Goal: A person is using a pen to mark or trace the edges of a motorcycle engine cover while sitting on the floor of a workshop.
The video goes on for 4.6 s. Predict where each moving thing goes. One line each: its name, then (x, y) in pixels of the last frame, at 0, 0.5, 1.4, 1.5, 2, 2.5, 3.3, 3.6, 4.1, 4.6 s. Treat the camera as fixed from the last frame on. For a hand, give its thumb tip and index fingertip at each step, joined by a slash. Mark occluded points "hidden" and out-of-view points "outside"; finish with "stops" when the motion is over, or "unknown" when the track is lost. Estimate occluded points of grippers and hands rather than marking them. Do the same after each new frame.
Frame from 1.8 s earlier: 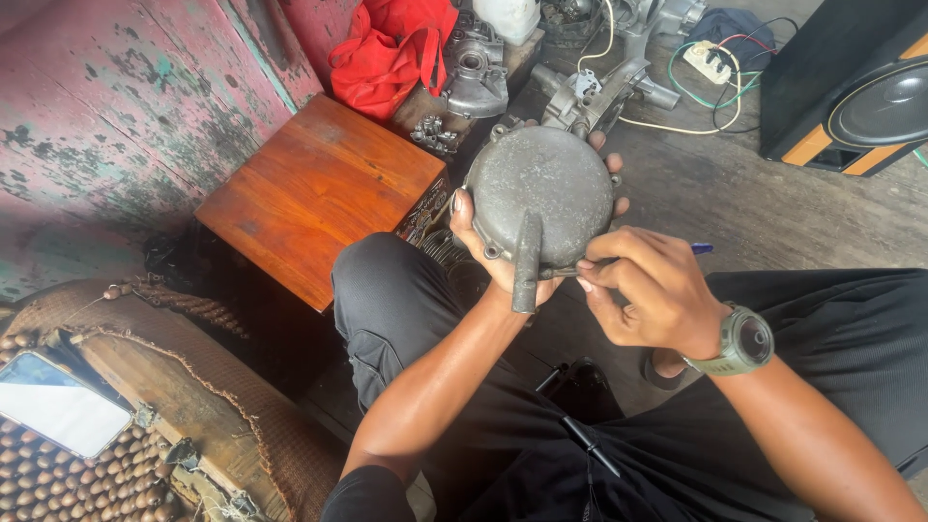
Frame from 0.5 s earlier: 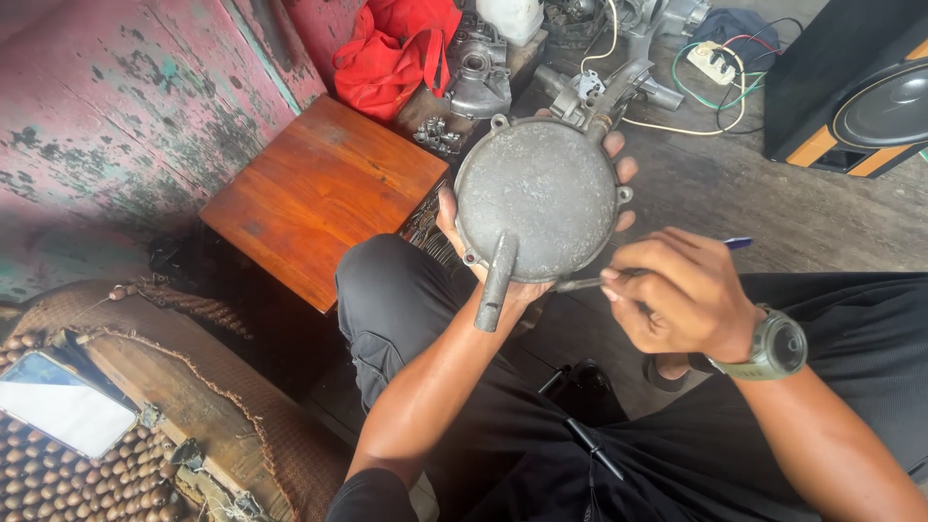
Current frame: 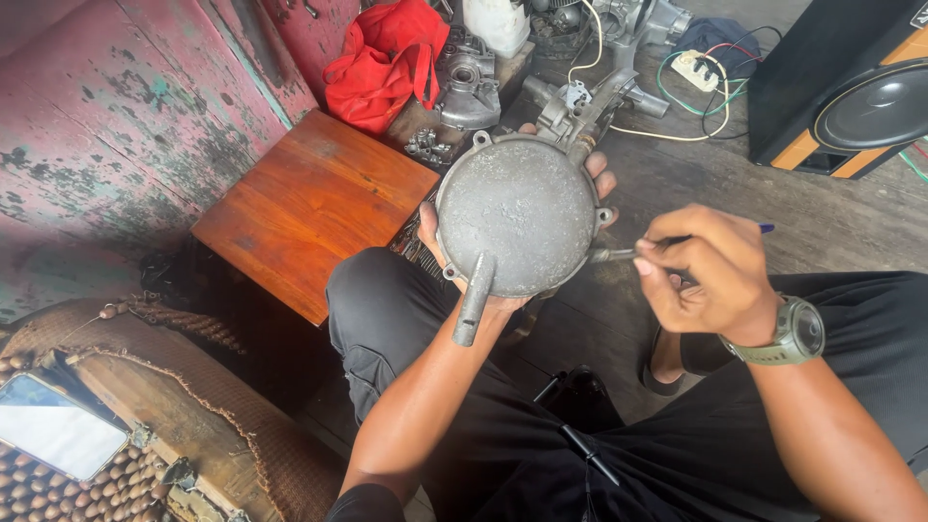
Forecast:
thin blue pen-like brush: (670, 245) (675, 243) (697, 235) (690, 235) (685, 247) (684, 233) (709, 228) (688, 245) (668, 248) (664, 246)
left hand: (423, 200)/(526, 130) (434, 191)/(544, 135) (429, 192)/(545, 136) (433, 192)/(549, 133) (440, 192)/(559, 138) (442, 191)/(559, 140) (445, 185)/(564, 149) (445, 182)/(557, 135) (444, 176)/(547, 133) (448, 175)/(549, 134)
right hand: (640, 253)/(660, 263) (646, 251)/(667, 261) (673, 235)/(681, 227) (659, 238)/(665, 228) (653, 248)/(662, 250) (656, 235)/(664, 236) (681, 219)/(688, 213) (657, 249)/(661, 236) (631, 260)/(657, 272) (629, 259)/(652, 267)

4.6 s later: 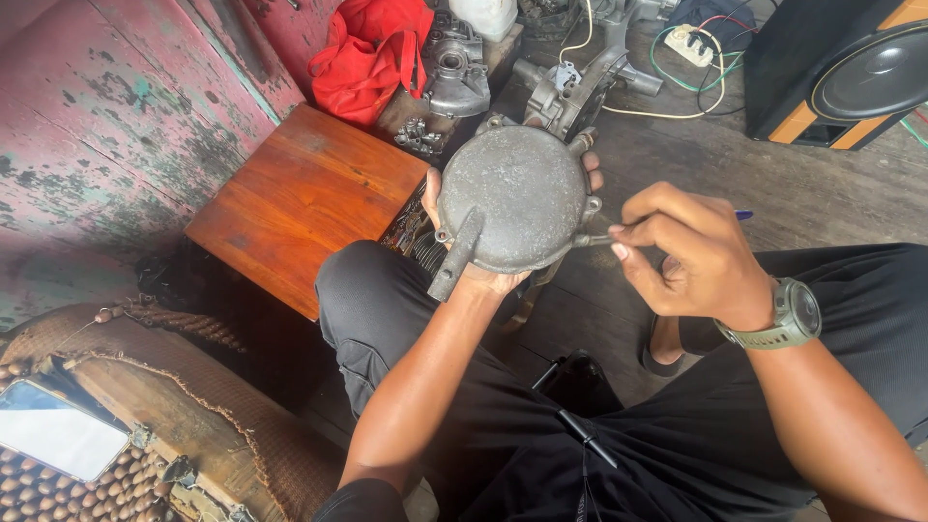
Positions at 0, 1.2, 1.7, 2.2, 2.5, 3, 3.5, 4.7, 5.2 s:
thin blue pen-like brush: (652, 229) (652, 213) (650, 214) (652, 202) (643, 202) (643, 192) (628, 207) (650, 191) (651, 192)
left hand: (433, 166)/(532, 120) (443, 175)/(533, 131) (445, 174)/(536, 131) (449, 175)/(532, 127) (440, 175)/(537, 132) (441, 175)/(534, 132) (448, 174)/(536, 130) (444, 173)/(542, 132) (445, 172)/(546, 135)
right hand: (618, 244)/(640, 251) (618, 239)/(626, 237) (619, 243)/(624, 241) (620, 232)/(620, 230) (612, 234)/(611, 228) (619, 220)/(619, 219) (604, 232)/(606, 237) (630, 214)/(621, 216) (631, 212)/(622, 215)

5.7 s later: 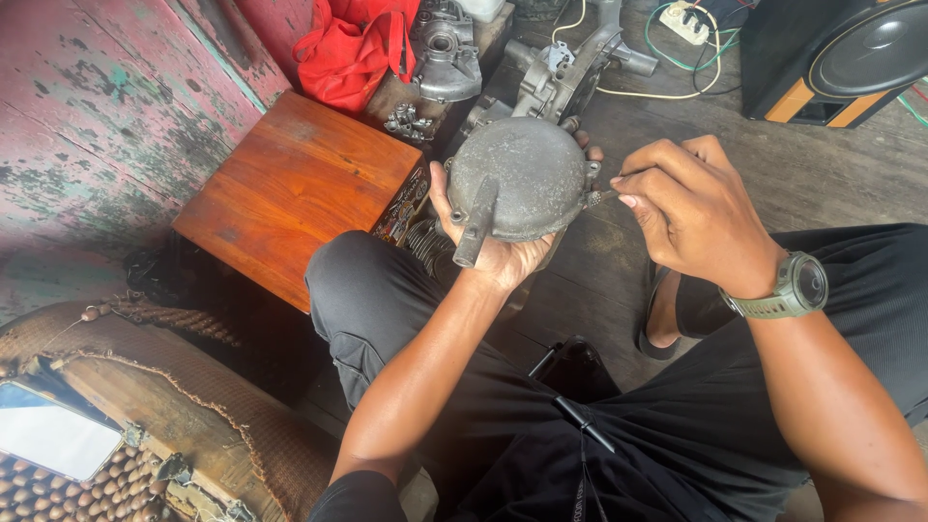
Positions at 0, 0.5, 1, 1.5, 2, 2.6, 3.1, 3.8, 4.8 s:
round gray metal engine cover: (516, 178) (517, 179) (523, 180) (534, 188) (541, 199) (553, 204) (566, 213) stops
thin blue pen-like brush: (651, 173) (650, 173) (630, 191) (619, 209) (630, 189) (639, 178) (618, 193) stops
left hand: (435, 161)/(548, 124) (435, 159)/(544, 122) (442, 163)/(539, 132) (458, 167)/(535, 161) (478, 156)/(535, 174) (510, 164)/(559, 170) (548, 163)/(526, 164) stops
right hand: (626, 191)/(618, 194) (626, 193)/(616, 194) (608, 217)/(597, 216) (583, 216)/(586, 236) (604, 204)/(604, 226) (618, 197)/(619, 203) (611, 208)/(611, 225) stops

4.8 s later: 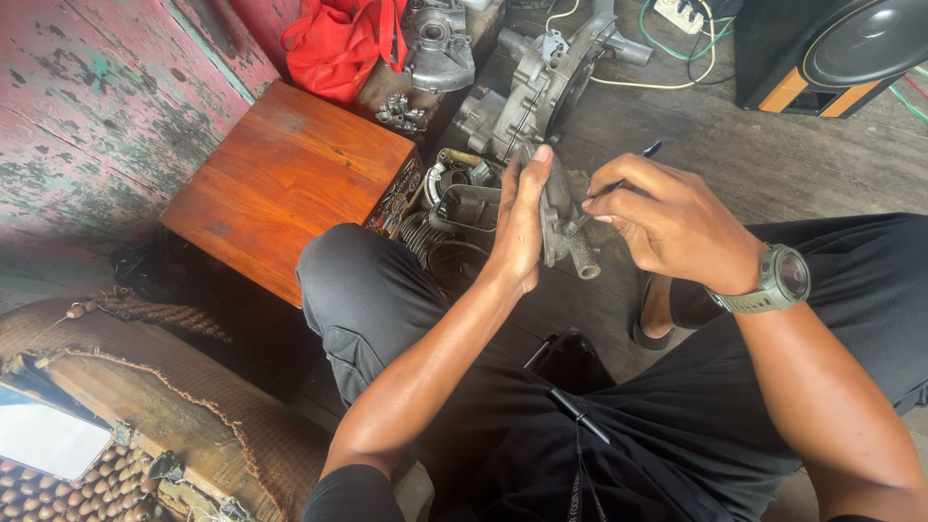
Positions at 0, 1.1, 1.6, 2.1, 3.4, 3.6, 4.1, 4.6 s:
thin blue pen-like brush: (613, 186) (612, 187) (626, 173) (615, 186) (617, 180) (613, 185) (627, 170) (627, 169)
right hand: (605, 205)/(603, 222) (601, 206)/(600, 224) (612, 188)/(609, 207) (612, 215)/(596, 215) (623, 203)/(600, 207) (618, 213)/(594, 215) (620, 186)/(613, 208) (622, 182)/(609, 206)

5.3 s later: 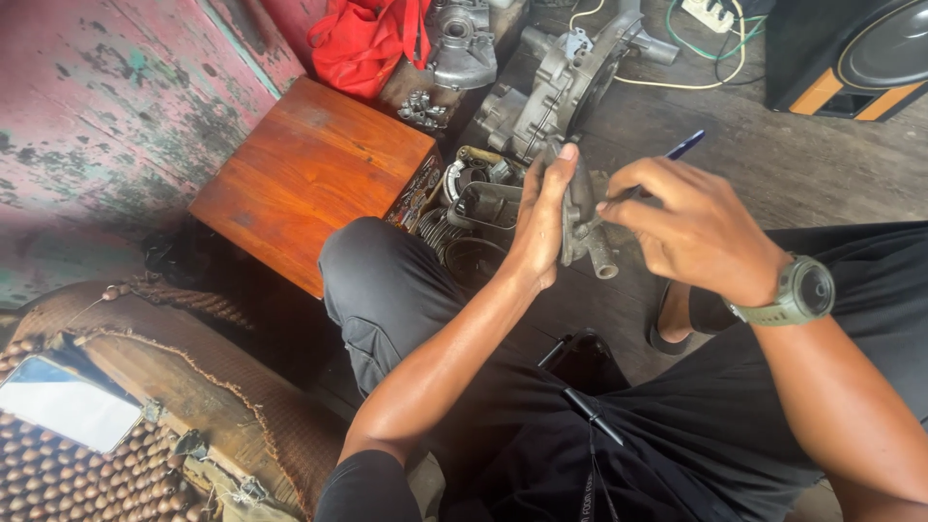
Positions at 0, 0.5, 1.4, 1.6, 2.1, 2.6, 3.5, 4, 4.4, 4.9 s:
round gray metal engine cover: (579, 206) (586, 217) (586, 222) (588, 220) (590, 216) (587, 219) (595, 217) stops
thin blue pen-like brush: (638, 184) (676, 185) (659, 195) (672, 186) (662, 184) (651, 190) (663, 197) (674, 195) (666, 201) (669, 202)
left hand: (567, 160)/(550, 150) (576, 179)/(553, 169) (577, 177)/(556, 170) (582, 176)/(557, 170) (580, 169)/(556, 166) (578, 172)/(555, 166) (591, 164)/(559, 167) (600, 165)/(563, 169) stops
right hand: (640, 214)/(615, 214) (662, 211)/(642, 207) (664, 229)/(631, 220) (680, 222)/(640, 212) (660, 212)/(632, 214) (639, 228)/(627, 229) (636, 234)/(640, 239) (644, 236)/(653, 233) (633, 248)/(648, 235) (637, 247)/(654, 230)

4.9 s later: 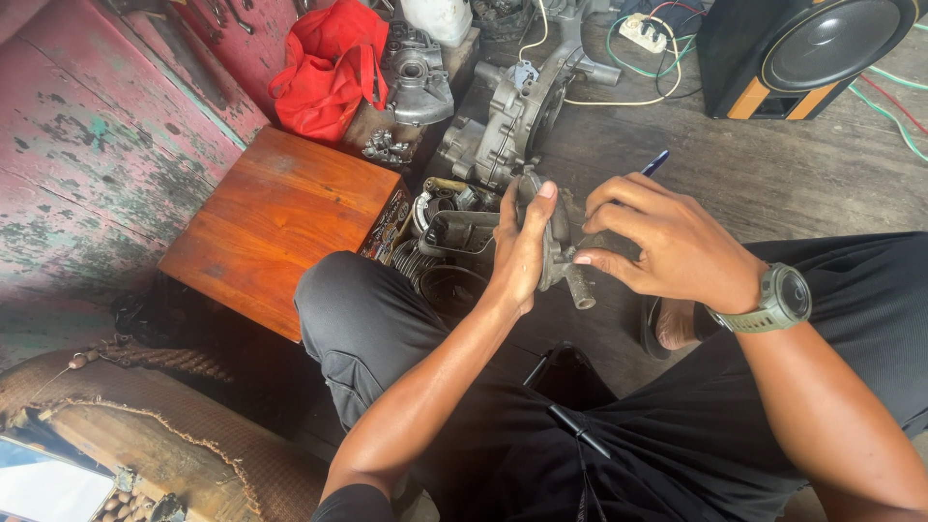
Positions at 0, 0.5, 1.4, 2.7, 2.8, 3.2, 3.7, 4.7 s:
thin blue pen-like brush: (610, 210) (609, 214) (612, 215) (614, 218) (616, 214) (623, 208) (618, 217) (633, 207)
left hand: (548, 185)/(516, 186) (558, 184)/(518, 180) (558, 184)/(520, 177) (563, 186)/(519, 171) (560, 186)/(520, 173) (561, 188)/(521, 172) (569, 189)/(523, 170) (570, 203)/(526, 168)

